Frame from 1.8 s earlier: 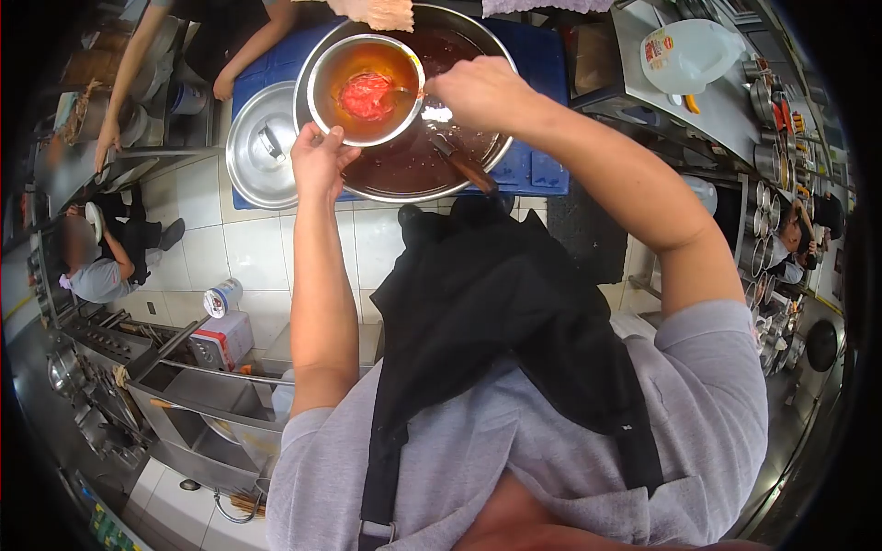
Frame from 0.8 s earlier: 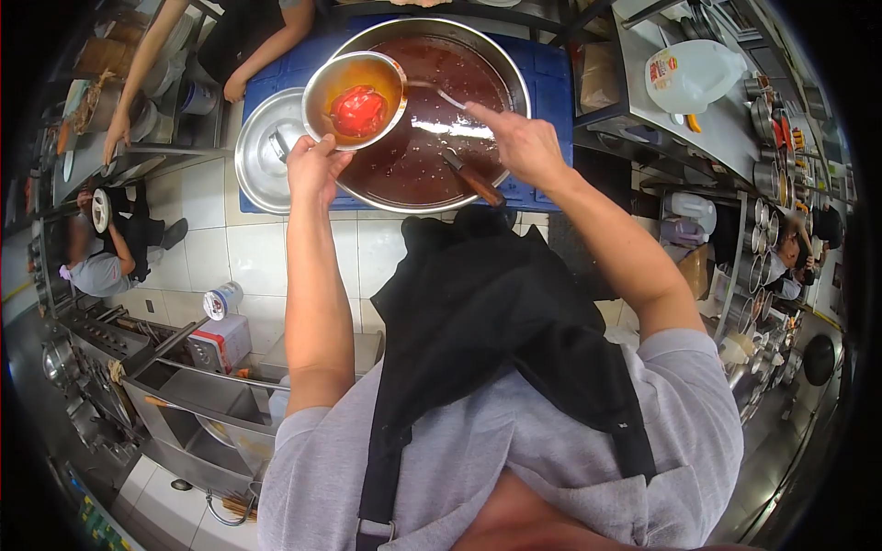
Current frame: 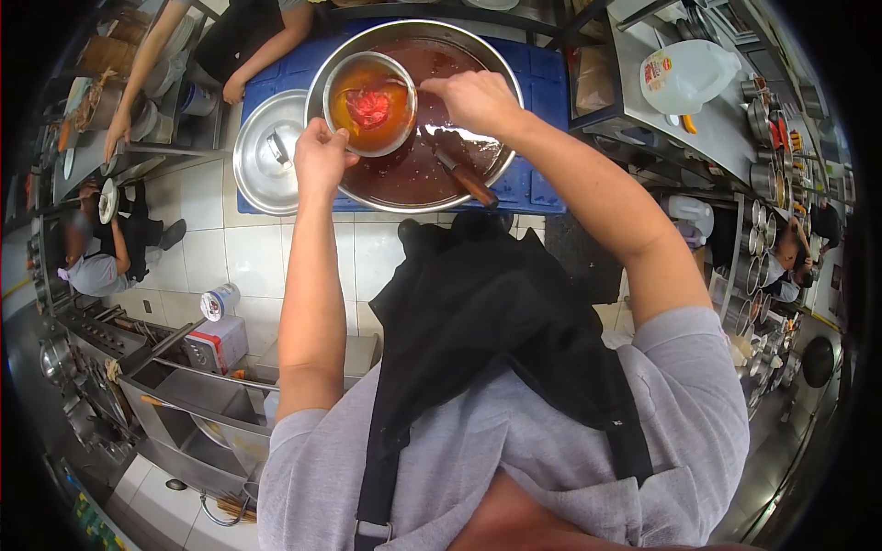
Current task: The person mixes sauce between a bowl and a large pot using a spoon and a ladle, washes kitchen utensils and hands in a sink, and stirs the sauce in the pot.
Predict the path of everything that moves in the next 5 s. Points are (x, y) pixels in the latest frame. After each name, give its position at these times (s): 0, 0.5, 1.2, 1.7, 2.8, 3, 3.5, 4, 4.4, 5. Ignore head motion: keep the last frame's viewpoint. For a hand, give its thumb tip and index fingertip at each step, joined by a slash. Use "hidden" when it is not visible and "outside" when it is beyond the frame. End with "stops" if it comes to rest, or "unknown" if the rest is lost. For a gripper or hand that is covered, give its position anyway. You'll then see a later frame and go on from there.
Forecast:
small steel bowl: (369, 103) (370, 95) (372, 92) (370, 78) (371, 78) (352, 73) (362, 84) (380, 91) (304, 120) (201, 426)
metal spoon: (407, 84) (412, 113) (446, 86) (461, 119) (501, 118) (526, 114) (502, 92) (456, 95) (298, 174) (155, 421)
left hand: (343, 131)/(336, 140) (343, 121)/(337, 128) (343, 118)/(332, 127) (342, 99)/(329, 105) (335, 127)/(325, 138) (318, 126)/(309, 138) (357, 133)/(347, 146) (385, 132)/(382, 123) (283, 193)/(278, 194) (205, 451)/(205, 451)
right hand: (454, 104)/(426, 86) (462, 130)/(431, 109) (482, 105)/(471, 93) (493, 132)/(481, 117) (528, 152)/(525, 141) (553, 147)/(551, 144) (542, 126)/(536, 120) (504, 108)/(499, 104) (328, 162)/(333, 175) (154, 406)/(160, 411)

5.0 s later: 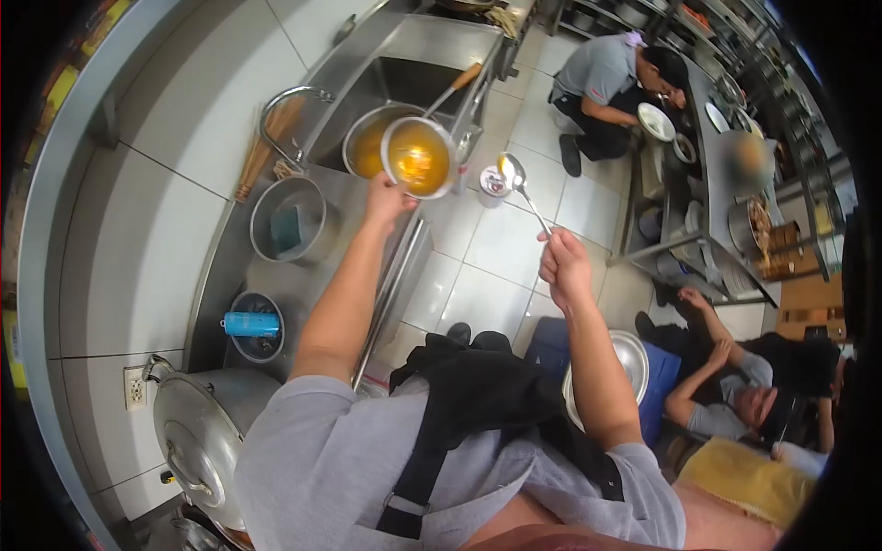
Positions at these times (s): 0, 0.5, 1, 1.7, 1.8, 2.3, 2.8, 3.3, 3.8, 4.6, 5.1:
small steel bowl: (419, 157) (378, 140) stops
metal spoon: (528, 197) (474, 122) (401, 105) (375, 109) (374, 115) (370, 128) (370, 124) (364, 111) (368, 110) (371, 134) (355, 142)
left hand: (407, 182)/(405, 179) (328, 139)/(312, 138) (355, 144)/(336, 139) (356, 90)/(359, 88) (352, 91)/(356, 91) (343, 104)/(345, 105) (351, 96)/(348, 102) (338, 89)/(343, 90) (363, 97)/(352, 97) (349, 93)/(359, 99) (339, 111)/(342, 112)
right hand: (553, 233)/(543, 238) (497, 140)/(490, 144) (416, 112)/(411, 116) (380, 117)/(380, 121) (376, 126)/(377, 128) (352, 119)/(350, 124) (353, 96)/(349, 115) (383, 121)/(384, 131) (376, 120)/(377, 122) (362, 100)/(358, 110) (330, 108)/(333, 98)

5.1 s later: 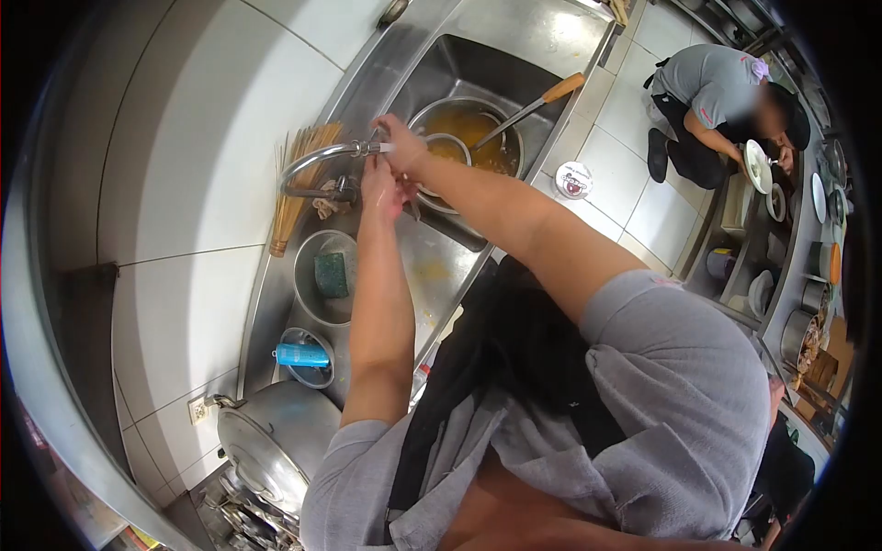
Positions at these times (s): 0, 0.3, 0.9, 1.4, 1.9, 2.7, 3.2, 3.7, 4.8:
metal spoon: (409, 200) (414, 198) (411, 184) (426, 165) (420, 151) (417, 180) (411, 196) (389, 142) (489, 77)
left hand: (387, 155)/(392, 151) (395, 159)/(404, 163) (403, 145)/(408, 151) (410, 130)/(406, 116) (405, 117)/(408, 115) (425, 129)/(432, 134) (395, 182)/(406, 195) (391, 161)/(408, 171) (358, 162)/(358, 157)
right hand: (375, 146)/(379, 127) (378, 136)/(380, 130) (404, 144)/(400, 147) (404, 122)/(401, 135) (414, 148)/(416, 166) (412, 117)/(406, 134) (383, 151)/(384, 136) (389, 137)/(383, 147) (468, 86)/(454, 102)

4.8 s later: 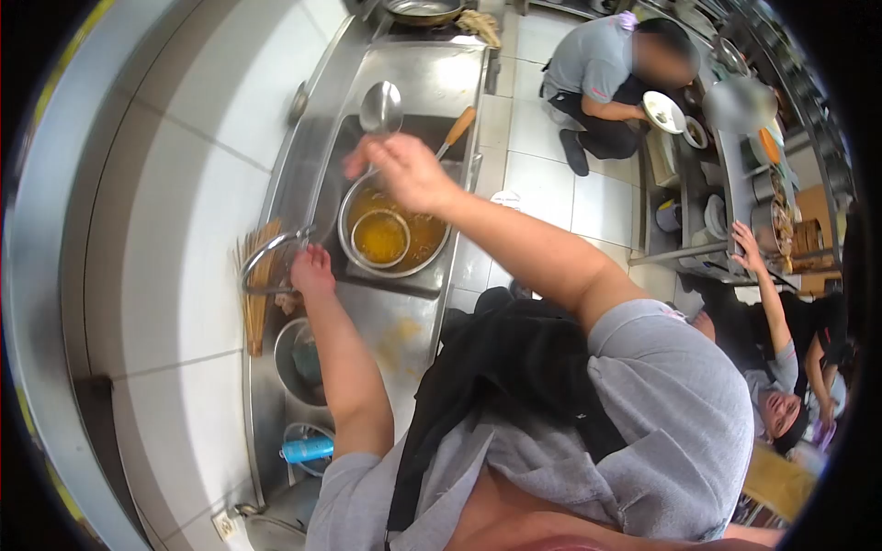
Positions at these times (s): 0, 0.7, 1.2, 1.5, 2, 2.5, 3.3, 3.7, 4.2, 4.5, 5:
metal spoon: (379, 135) (349, 201) (379, 174) (467, 169) (656, 319) outside outside outside outside outside hidden
left hand: (304, 252)/(303, 247) (392, 197)/(389, 192) (410, 151)/(419, 154) (492, 180)/(501, 182) (652, 333)/(654, 338) outside (606, 449)/(607, 440) (593, 492)/(596, 482) (559, 499)/(560, 494) (538, 539)/(541, 534) (523, 549)/(523, 540)
right hand: (365, 147)/(360, 166) (454, 191)/(439, 177) (555, 223)/(547, 217) (612, 394)/(611, 391) (571, 472)/(572, 467) (585, 549)/(591, 544) outside outside outside unknown

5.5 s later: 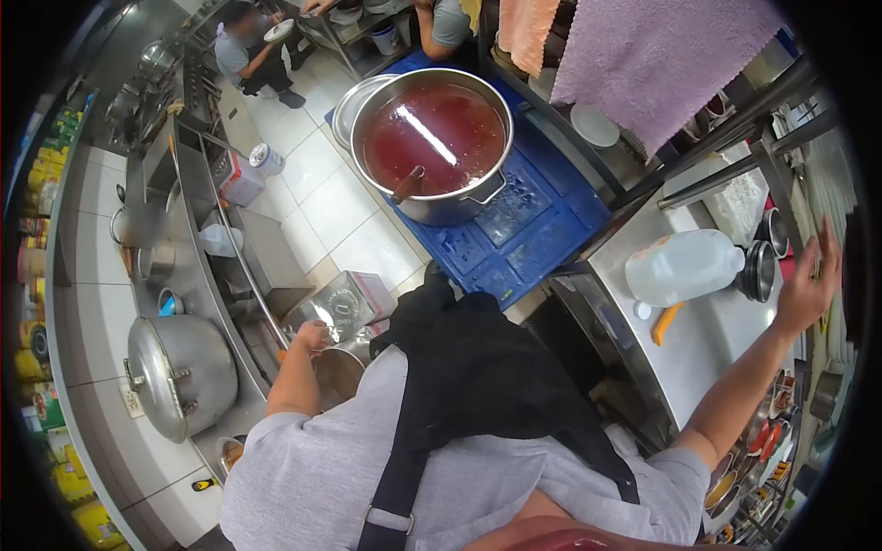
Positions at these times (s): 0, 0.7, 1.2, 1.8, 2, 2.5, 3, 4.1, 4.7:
long ladle with wooden handle: (411, 180) (411, 180) (431, 116) (463, 141) (466, 158) (442, 199) (432, 174) (470, 98) (464, 156)
left hand: (328, 335)/(329, 329) (304, 220)/(307, 215) (293, 203)/(297, 197) (286, 229)/(290, 227) (292, 214)/(297, 211) (294, 221)/(299, 218) (305, 202)/(310, 196) (282, 214)/(288, 210) (249, 179)/(254, 177)
right hand: (814, 238)/(823, 215) (391, 201)/(377, 175) (403, 103)/(408, 102) (440, 121)/(449, 126) (441, 141)/(451, 142) (412, 188)/(426, 181) (411, 169)/(423, 156) (481, 101)/(475, 85) (434, 146)/(446, 146)

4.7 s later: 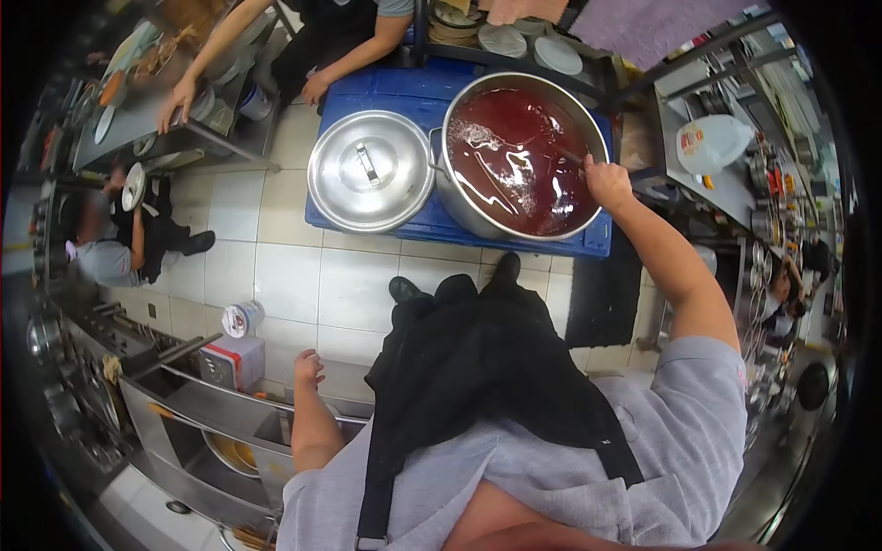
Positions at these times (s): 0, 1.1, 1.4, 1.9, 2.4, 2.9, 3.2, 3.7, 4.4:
long ladle with wooden handle: (571, 158) (523, 200) (547, 155) (598, 181) (571, 215) (571, 217) (585, 215) (627, 160) (586, 145)
left hand: (318, 358)/(314, 350) (332, 321)/(331, 311) (347, 290)/(345, 282) (341, 339)/(338, 330) (351, 353)/(347, 345) (343, 317)/(341, 306) (350, 301)/(349, 288) (338, 320)/(339, 305) (328, 338)/(327, 322)
right hand: (593, 171)/(595, 164) (549, 232)/(540, 213) (567, 168)/(566, 164) (618, 204)/(620, 200) (589, 224)/(584, 218) (610, 247)/(600, 242) (639, 262)/(626, 253) (685, 232)/(684, 202) (626, 197)/(621, 166)

